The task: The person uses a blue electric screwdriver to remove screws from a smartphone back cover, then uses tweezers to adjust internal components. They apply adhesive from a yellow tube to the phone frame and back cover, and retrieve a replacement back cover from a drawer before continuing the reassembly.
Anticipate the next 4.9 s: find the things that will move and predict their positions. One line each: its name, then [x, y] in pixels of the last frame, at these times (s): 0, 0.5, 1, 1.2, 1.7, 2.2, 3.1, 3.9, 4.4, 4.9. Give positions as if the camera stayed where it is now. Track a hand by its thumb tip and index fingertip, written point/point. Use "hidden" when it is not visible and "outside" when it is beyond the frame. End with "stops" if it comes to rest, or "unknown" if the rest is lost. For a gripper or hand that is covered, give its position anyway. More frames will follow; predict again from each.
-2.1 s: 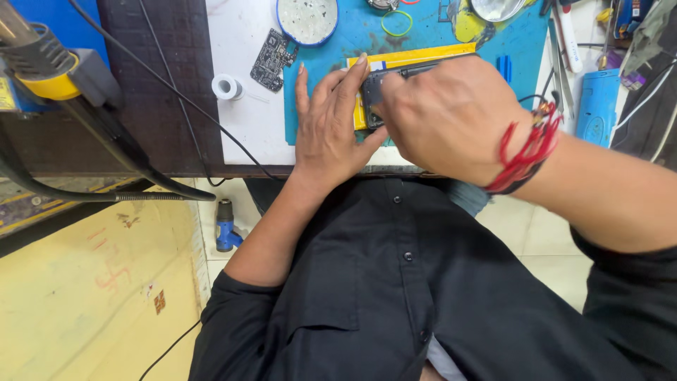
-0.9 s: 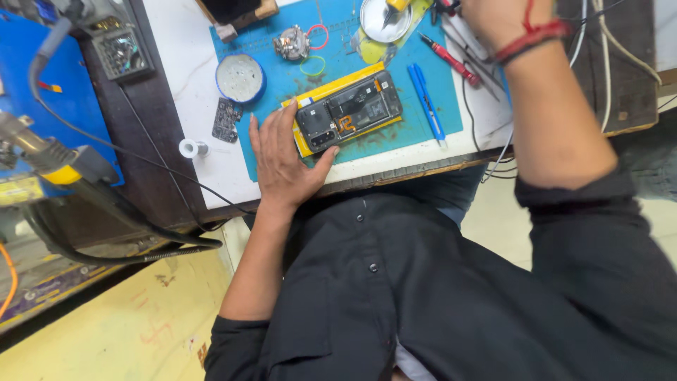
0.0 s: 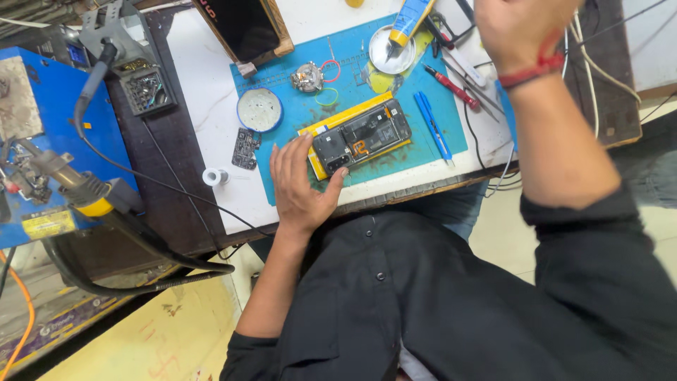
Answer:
grey phone back cover: hidden [352, 151] [335, 137] [315, 135] [305, 130] [299, 137] [308, 140] stops
blue electric screwdriver: [508, 111] [508, 111] [546, 105] [574, 121] [390, 191] [380, 198] [377, 200] [369, 199] [360, 195] [359, 189]
left hand: [341, 174]/[308, 139] [342, 136]/[360, 110] [259, 133]/[355, 100] [244, 132]/[330, 100] [237, 135]/[302, 99] [235, 149]/[290, 108] [255, 159]/[299, 111] [258, 155]/[300, 111] [255, 160]/[304, 113] [255, 167]/[308, 114]

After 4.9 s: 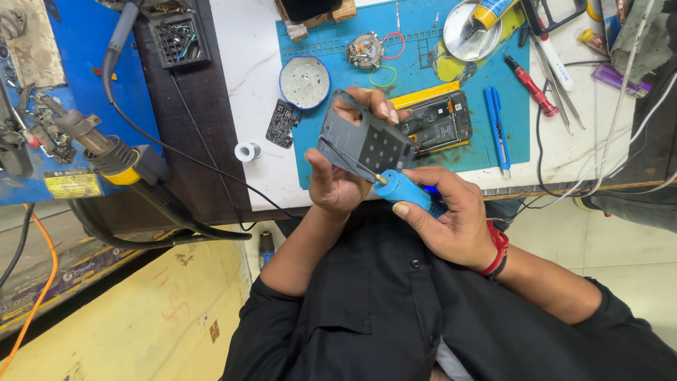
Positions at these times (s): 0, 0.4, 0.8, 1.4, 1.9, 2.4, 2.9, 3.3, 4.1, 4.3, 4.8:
grey phone back cover: [366, 139] [368, 142] [370, 142] [369, 142] [374, 150] [374, 148] [376, 146] [376, 146] [374, 142] [373, 140] [394, 176]
blue electric screwdriver: [405, 192] [405, 189] [409, 184] [409, 190] [426, 170] [420, 178] [419, 180] [418, 183] [412, 192] [412, 197] [474, 140]
left hand: [305, 160]/[366, 104] [309, 161]/[369, 108] [311, 158]/[372, 111] [307, 151]/[378, 111] [319, 155]/[387, 110] [319, 151]/[390, 98] [319, 150]/[382, 84] [320, 151]/[383, 84] [316, 143]/[387, 83] [313, 147]/[385, 83] [370, 122]/[434, 137]
right hand: [399, 206]/[407, 174] [399, 204]/[407, 173] [401, 196]/[411, 166] [400, 204]/[410, 172] [416, 180]/[429, 155] [408, 187]/[422, 160] [408, 190]/[421, 163] [407, 194]/[421, 165] [404, 206]/[412, 176] [412, 207]/[405, 186] [438, 164]/[468, 129]

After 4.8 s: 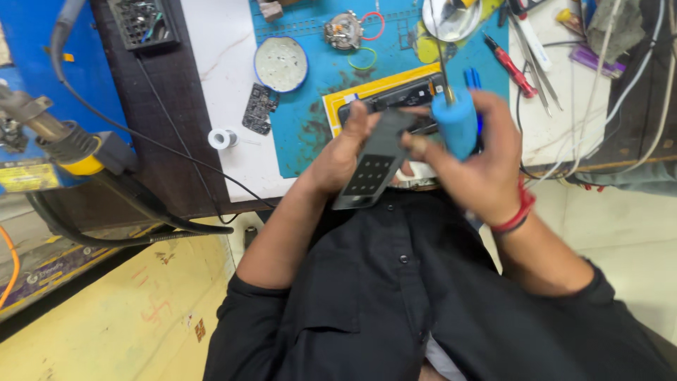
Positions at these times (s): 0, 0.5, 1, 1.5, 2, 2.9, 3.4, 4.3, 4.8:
grey phone back cover: [376, 161] [369, 124] [319, 85] [316, 86] [319, 88] [324, 91] [326, 94] [342, 101] [347, 105]
blue electric screwdriver: [455, 122] [453, 134] [435, 176] [431, 188] [427, 189] [419, 187] [419, 186] [411, 185] [409, 182]
left hand: [349, 104]/[416, 121] [335, 146]/[376, 69] [263, 89]/[351, 54] [247, 99]/[343, 57] unknown
right hand: [419, 147]/[448, 110] [432, 124]/[445, 105] [419, 185]/[440, 158] [417, 197]/[435, 173] [416, 200]/[430, 175] [407, 199]/[422, 172] [406, 199]/[421, 171] [398, 198]/[412, 169] [395, 195]/[412, 164]

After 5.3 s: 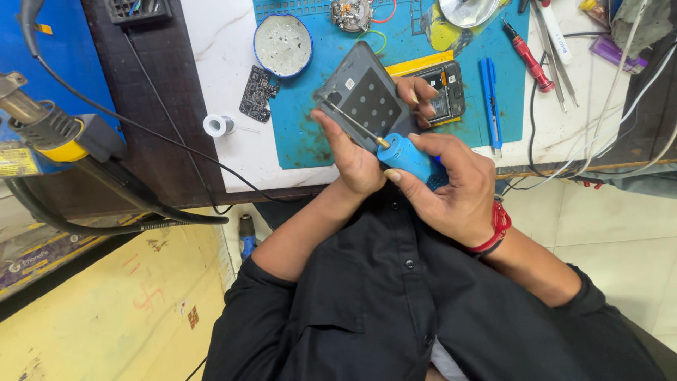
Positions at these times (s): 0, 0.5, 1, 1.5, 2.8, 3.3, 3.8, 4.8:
grey phone back cover: [367, 101] [372, 105] [371, 106] [369, 108] [372, 105] [378, 110] stops
blue electric screwdriver: [408, 159] [406, 165] [427, 148] [423, 150] [421, 152] [433, 138] stops
left hand: [305, 112]/[405, 111] [312, 116]/[412, 111] [323, 127]/[411, 72] [326, 131]/[402, 64] [328, 125]/[407, 65] [336, 132]/[408, 68] [337, 135]/[408, 74] [335, 134]/[407, 74]
right hand: [391, 174]/[416, 139] [391, 180]/[413, 147] [408, 158]/[432, 130] [405, 159]/[430, 132] [402, 160]/[427, 131] [415, 145]/[439, 121] stops

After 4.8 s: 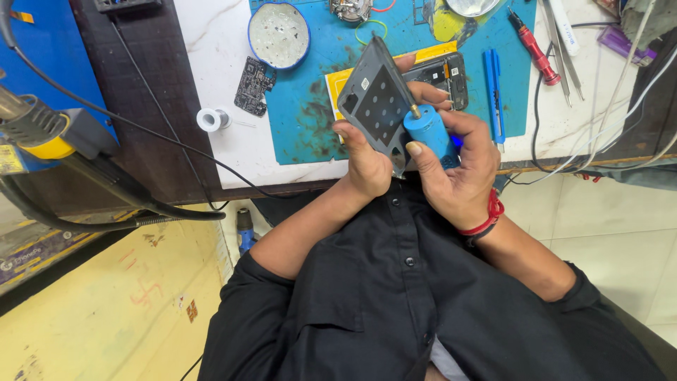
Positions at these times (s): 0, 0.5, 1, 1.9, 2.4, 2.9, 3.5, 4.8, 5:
grey phone back cover: [378, 102] [379, 102] [400, 116] [332, 70] [329, 66] [334, 71] [347, 79] [386, 6] [386, 6]
blue electric screwdriver: [431, 134] [430, 134] [494, 117] [441, 170] [434, 181] [427, 180] [413, 178] [610, 79] [610, 79]
metal tweezers: [565, 62] [565, 62] [565, 62] [565, 62] [565, 62] [565, 62] [565, 62] [555, 47] [554, 46]
opened black smartphone: [432, 84] [432, 84] [432, 84] [432, 84] [432, 84] [432, 84] [432, 84] [412, 91] [412, 89]
left hand: [333, 128]/[407, 65] [339, 127]/[410, 68] [357, 88]/[436, 105] [252, 79]/[362, 22] [236, 90]/[353, 24] [240, 97]/[361, 33] [269, 119]/[384, 55] [413, 121]/[404, 62] [415, 124]/[406, 59]
right hand: [412, 143]/[441, 114] [410, 142]/[441, 116] [445, 131]/[484, 90] [421, 181]/[448, 148] [415, 192]/[440, 164] [408, 193]/[430, 163] [396, 191]/[414, 159] [541, 67]/[549, 60] [546, 70]/[561, 63]

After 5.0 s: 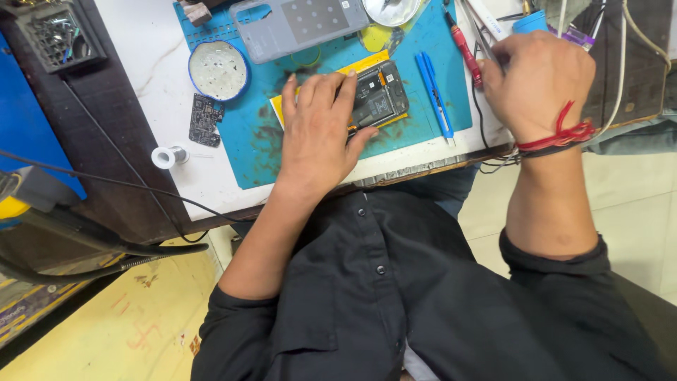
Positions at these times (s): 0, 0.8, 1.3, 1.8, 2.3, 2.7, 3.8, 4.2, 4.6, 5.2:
metal tweezers: [484, 42] [464, 152] [436, 160] [425, 165] [418, 171] [401, 149] [433, 93] [444, 81] [459, 132] [460, 119]
opened black smartphone: [358, 102] [333, 112] stops
right hand: [487, 64]/[500, 56] [437, 136]/[442, 123] [410, 138]/[412, 127] [405, 148]/[407, 138] [402, 142]/[395, 126] [393, 132]/[383, 113] [395, 84]/[398, 77] [408, 68]/[411, 66] [429, 117]/[425, 107] [410, 122]/[410, 119]

